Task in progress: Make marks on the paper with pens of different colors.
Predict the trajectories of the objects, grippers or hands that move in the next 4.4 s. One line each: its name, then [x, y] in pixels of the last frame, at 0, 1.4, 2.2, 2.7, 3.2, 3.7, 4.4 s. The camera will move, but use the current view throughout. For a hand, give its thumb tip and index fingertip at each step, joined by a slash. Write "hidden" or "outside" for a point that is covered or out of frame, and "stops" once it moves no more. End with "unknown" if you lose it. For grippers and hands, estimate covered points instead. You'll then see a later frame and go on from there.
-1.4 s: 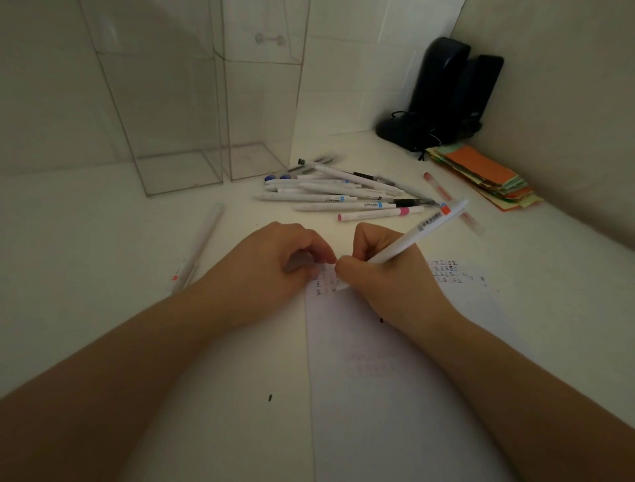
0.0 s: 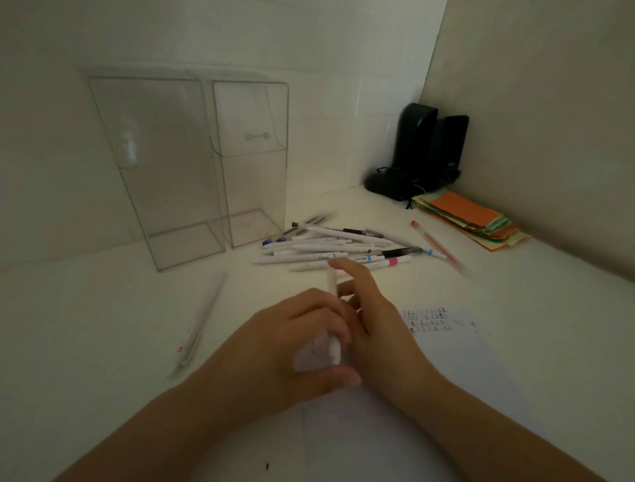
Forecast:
white pen with orange label: [333, 310] [226, 294] stops
white pen with pink grip: [377, 264] [384, 249] [386, 308] [412, 308] [405, 307] [401, 314] [393, 309]
left hand: [362, 371]/[352, 342] [331, 390]/[321, 336] [344, 324]/[337, 330] [356, 396]/[336, 321] [358, 385]/[335, 334] [353, 389]/[346, 331] [318, 318]/[340, 297]
right hand: [338, 305]/[324, 261] [378, 255]/[369, 247] [343, 283]/[342, 323] [379, 281]/[360, 306] [351, 320]/[375, 329] [350, 329]/[373, 336] [365, 277]/[349, 318]

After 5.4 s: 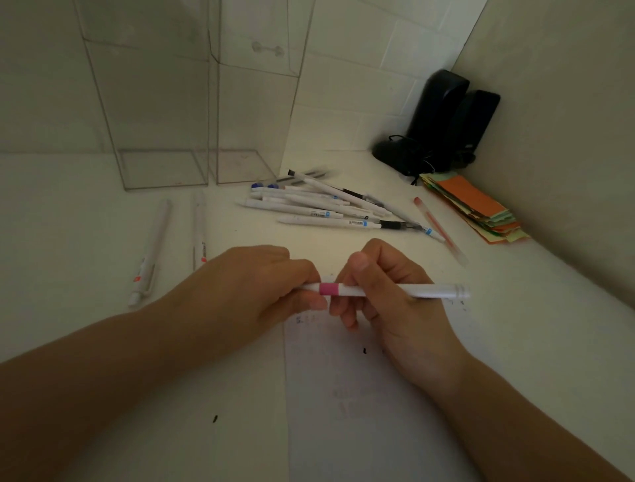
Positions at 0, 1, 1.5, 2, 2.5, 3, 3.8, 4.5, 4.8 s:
white pen with pink grip: [382, 290] outside outside hidden hidden hidden hidden hidden hidden
white pen with blue label: [327, 222] [327, 222] [327, 222] [327, 222] [327, 222] [317, 237] [336, 241] [427, 230] [399, 266]
left hand: [333, 286]/[311, 294] outside unknown
right hand: [352, 258]/[347, 288] outside outside outside [380, 286]/[373, 264] [332, 225]/[320, 212] [333, 257]/[340, 186] [395, 207]/[366, 239] [315, 278]/[341, 283]

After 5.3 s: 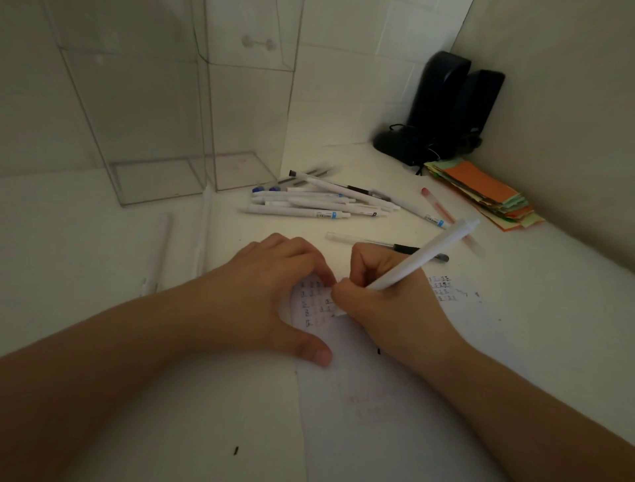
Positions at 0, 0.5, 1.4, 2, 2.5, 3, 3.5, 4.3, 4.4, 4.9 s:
white pen with blue label: [409, 265] [409, 265] [363, 299] [261, 275] [239, 254] [220, 236] stops
clear gel pen with black grip: [389, 246] [389, 246] [389, 246] [388, 247] [393, 197] [410, 261] [417, 258] [418, 268] stops
left hand: [335, 365]/[343, 286] [335, 364]/[344, 285] [373, 359]/[381, 314] [303, 282]/[274, 276] [322, 264]/[317, 259] [339, 269]/[346, 275] [348, 360]/[344, 279] [339, 370]/[342, 285] [340, 376]/[341, 285] [340, 370]/[342, 288]
right hand: [332, 286]/[360, 296] [331, 290]/[360, 299] [327, 267]/[343, 275] [395, 245]/[392, 219] [383, 213]/[371, 217] [345, 249]/[366, 266] [347, 259]/[366, 276] [348, 279]/[375, 291] [347, 280]/[377, 292] [351, 276]/[382, 286]

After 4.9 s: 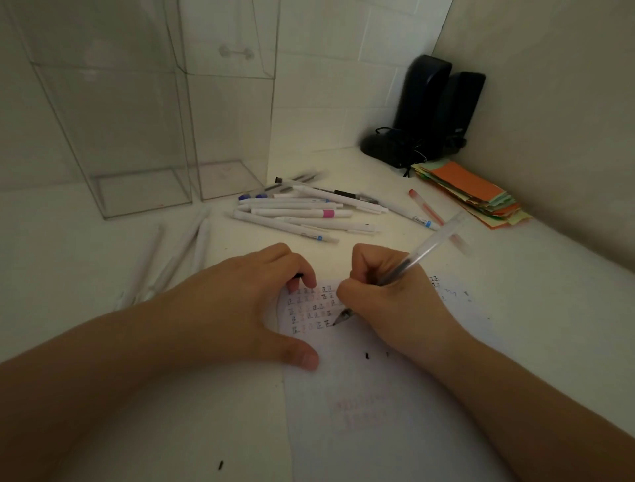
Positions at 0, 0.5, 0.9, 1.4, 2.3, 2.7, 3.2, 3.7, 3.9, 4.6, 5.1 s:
clear gel pen with black grip: [400, 268] [392, 255] [386, 260] [390, 255] [219, 284] [160, 322] [189, 256] stops
white pen with blue label: [283, 227] [283, 227] [283, 227] [283, 227] [283, 227] [301, 225] [309, 223] [351, 226] [351, 229] [405, 257] [412, 272]
black pen cap: [298, 276] [291, 267] [298, 280] [312, 278] hidden hidden hidden hidden hidden hidden hidden
left hand: [325, 376]/[328, 293] [292, 268]/[315, 259] [313, 279]/[333, 268] [323, 292]/[320, 288] [231, 251]/[247, 218] [198, 247]/[217, 220] [291, 238]/[286, 249] [335, 262]/[321, 289] [337, 266]/[341, 278] [300, 296]/[314, 287] [286, 297]/[309, 291]
right hand: [337, 280]/[367, 289] [354, 239]/[346, 265] [344, 244]/[337, 275] [340, 226]/[337, 273] [332, 245]/[315, 226] [350, 241]/[332, 231] [361, 208]/[346, 197] [409, 175]/[326, 202] [343, 224]/[306, 233] [327, 279]/[334, 283] [331, 281]/[362, 298]

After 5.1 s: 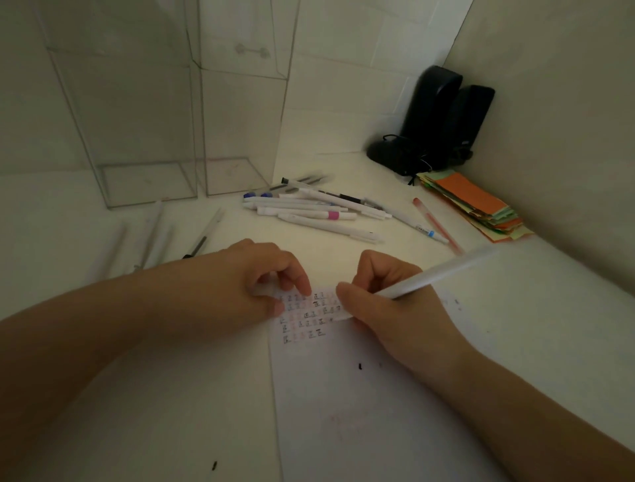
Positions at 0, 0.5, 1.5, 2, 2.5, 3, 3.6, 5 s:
white pen with blue label: [417, 281] [412, 285] [415, 314] [346, 286] hidden hidden [213, 239] [213, 239]
white pen with black label: [329, 228] [329, 228] [329, 228] [329, 228] [331, 239] [369, 245] [409, 269] [416, 272]
left hand: [287, 298]/[311, 294] [302, 305]/[332, 311] [325, 277]/[337, 267] [356, 357]/[358, 327] [297, 274]/[286, 281] [335, 260]/[340, 262] [305, 286]/[324, 285] [303, 291]/[323, 296]
right hand: [333, 285]/[364, 304] [325, 298]/[358, 311] [356, 248]/[349, 267] [330, 279]/[331, 263] [364, 249]/[354, 241] [425, 203]/[388, 202] [375, 234]/[381, 279] [339, 289]/[371, 302]

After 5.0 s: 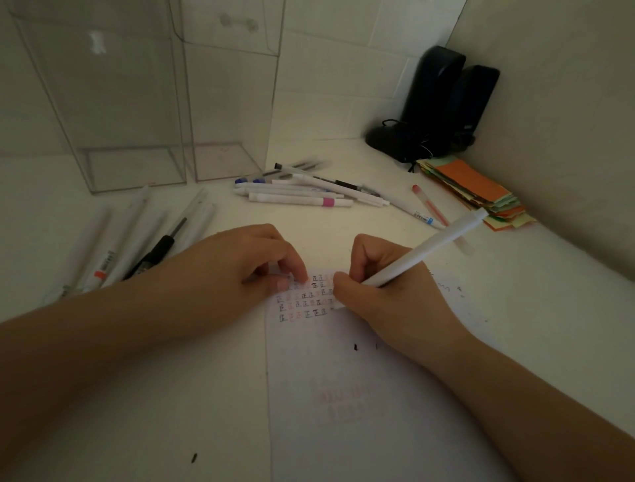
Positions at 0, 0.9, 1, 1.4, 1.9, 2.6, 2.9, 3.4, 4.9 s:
white pen with black label: [412, 258] [414, 256] [425, 260] [364, 292] [323, 277] [185, 307] stops
white pen with purple-pink grip: [302, 201] [302, 201] [302, 201] [302, 201] [302, 201] [302, 201] [309, 201] [331, 214] [417, 271]
left hand: [294, 278]/[314, 283] [295, 281]/[315, 285] [294, 280]/[314, 284] [381, 350]/[403, 294] [336, 351]/[349, 306] [285, 235]/[288, 232] [303, 198]/[307, 177] [334, 208]/[311, 222] [370, 276]/[370, 265]
right hand: [332, 276]/[364, 289] [332, 278]/[365, 290] [331, 260]/[357, 272] [335, 264]/[350, 250] [333, 262]/[328, 224] [364, 244]/[357, 240] [362, 249]/[354, 248] [355, 253]/[355, 207] [382, 234]/[372, 270]

